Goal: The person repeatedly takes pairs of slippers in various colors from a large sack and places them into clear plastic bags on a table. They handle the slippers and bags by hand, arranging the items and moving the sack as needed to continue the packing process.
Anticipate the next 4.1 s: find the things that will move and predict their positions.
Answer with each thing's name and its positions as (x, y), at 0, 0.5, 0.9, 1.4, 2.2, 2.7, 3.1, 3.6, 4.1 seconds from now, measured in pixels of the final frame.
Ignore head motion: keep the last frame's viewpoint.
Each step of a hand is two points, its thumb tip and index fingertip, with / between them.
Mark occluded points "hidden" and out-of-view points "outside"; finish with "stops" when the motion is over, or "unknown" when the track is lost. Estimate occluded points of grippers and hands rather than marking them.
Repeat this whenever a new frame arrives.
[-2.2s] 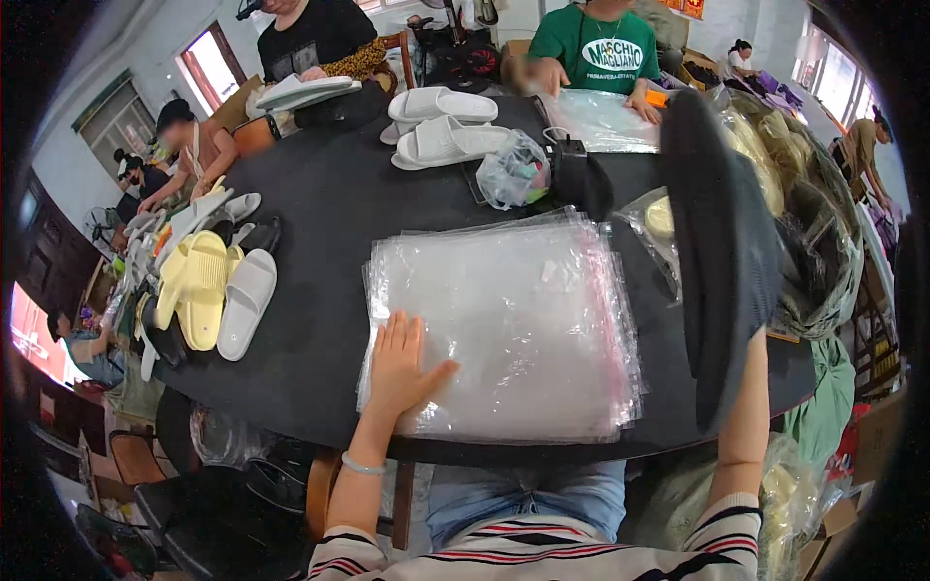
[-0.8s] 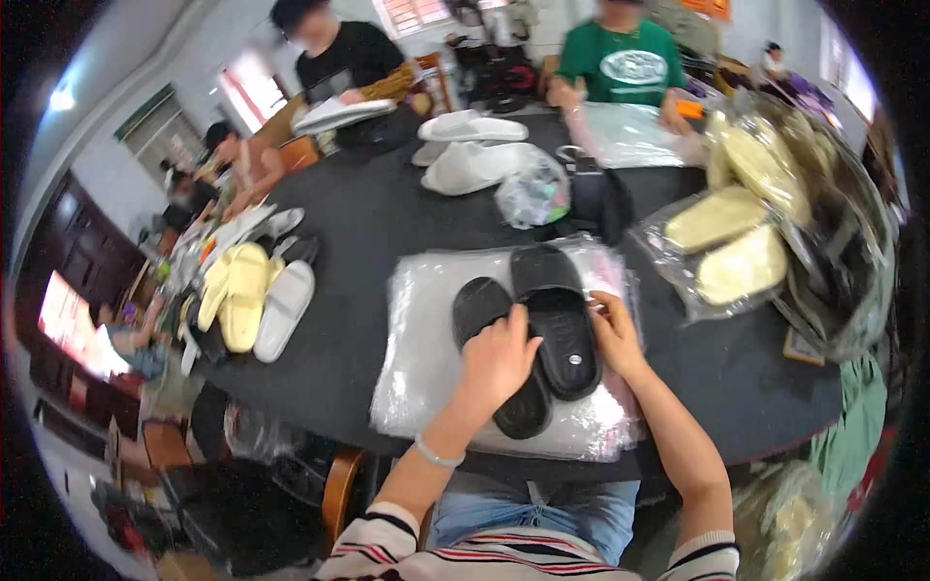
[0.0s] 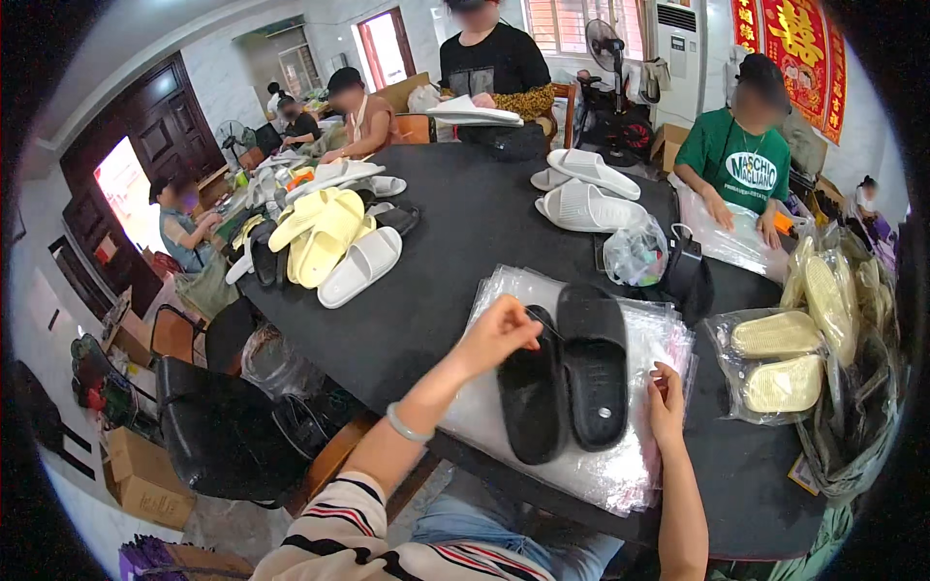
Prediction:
pair of black slippers: (562, 372) (363, 261) (390, 243) stops
left hand: (534, 326)/(520, 322) (380, 242)/(371, 220) (410, 305)/(384, 260) (408, 292)/(385, 262) (412, 260)/(386, 232) (504, 351)/(505, 314) (476, 318)/(478, 295) (486, 333)/(483, 300) (493, 343)/(494, 308)
right hand: (650, 386)/(655, 364) (647, 389)/(655, 365) (648, 392)/(655, 368) (647, 394)/(654, 372) (644, 396)/(651, 372) (607, 424)/(619, 382) (653, 384)/(674, 354) (678, 379)/(695, 355) (752, 377)/(753, 363)

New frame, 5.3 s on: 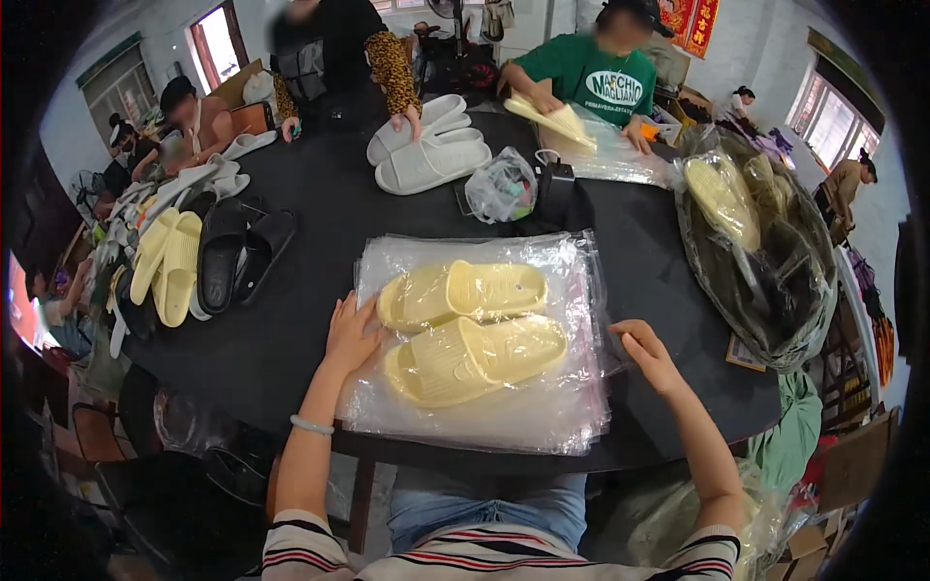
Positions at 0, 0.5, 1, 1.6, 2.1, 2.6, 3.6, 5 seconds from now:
pair of yellow slippers: (469, 328) (469, 328) (469, 328) (474, 331) (458, 341) (452, 343) (452, 343) (602, 374)
clear plastic bag: (487, 334) (484, 331) (487, 339) (485, 335) (471, 346) (471, 350) (464, 356) (474, 367)
left hand: (387, 329)/(376, 295) (377, 325)/(376, 295) (370, 303)/(372, 293) (374, 327)/(371, 302) (334, 373)/(330, 347) (366, 392)/(355, 382) (323, 410)/(316, 394) (430, 393)/(402, 349)
right hand: (621, 342)/(613, 331) (572, 331)/(583, 292) (601, 316)/(585, 328) (593, 276)/(550, 271) (595, 404)/(551, 392) (565, 439)/(555, 437) (584, 419)/(569, 429) (631, 379)/(620, 363)

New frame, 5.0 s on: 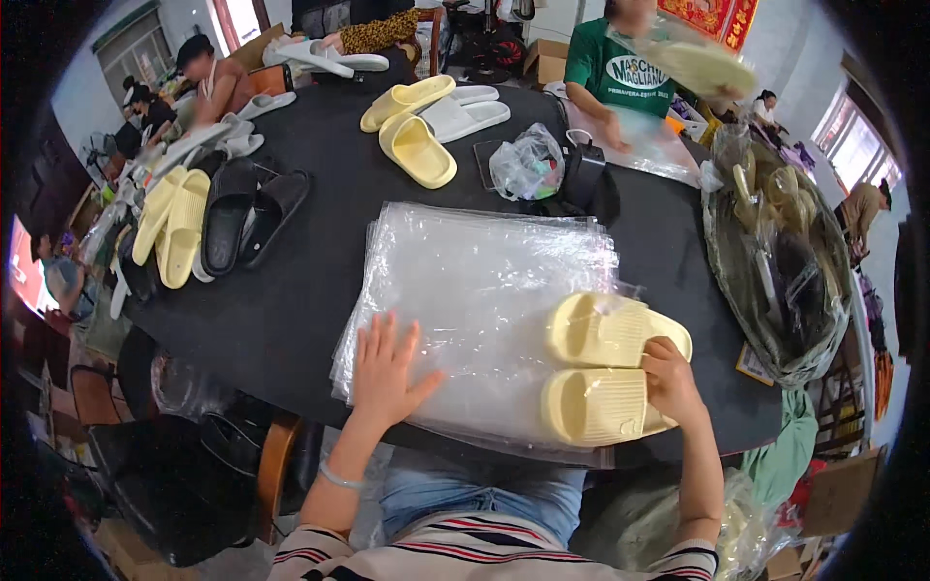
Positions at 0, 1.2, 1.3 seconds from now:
pair of yellow slippers: (616, 369) (465, 299) (465, 299)
clear plastic bag: (487, 349) (499, 323) (499, 323)
left hand: (439, 373)/(412, 324) (425, 354)/(416, 321) (422, 352)/(413, 320)
right hand: (645, 377)/(636, 360) (559, 318)/(563, 289) (563, 316)/(568, 288)

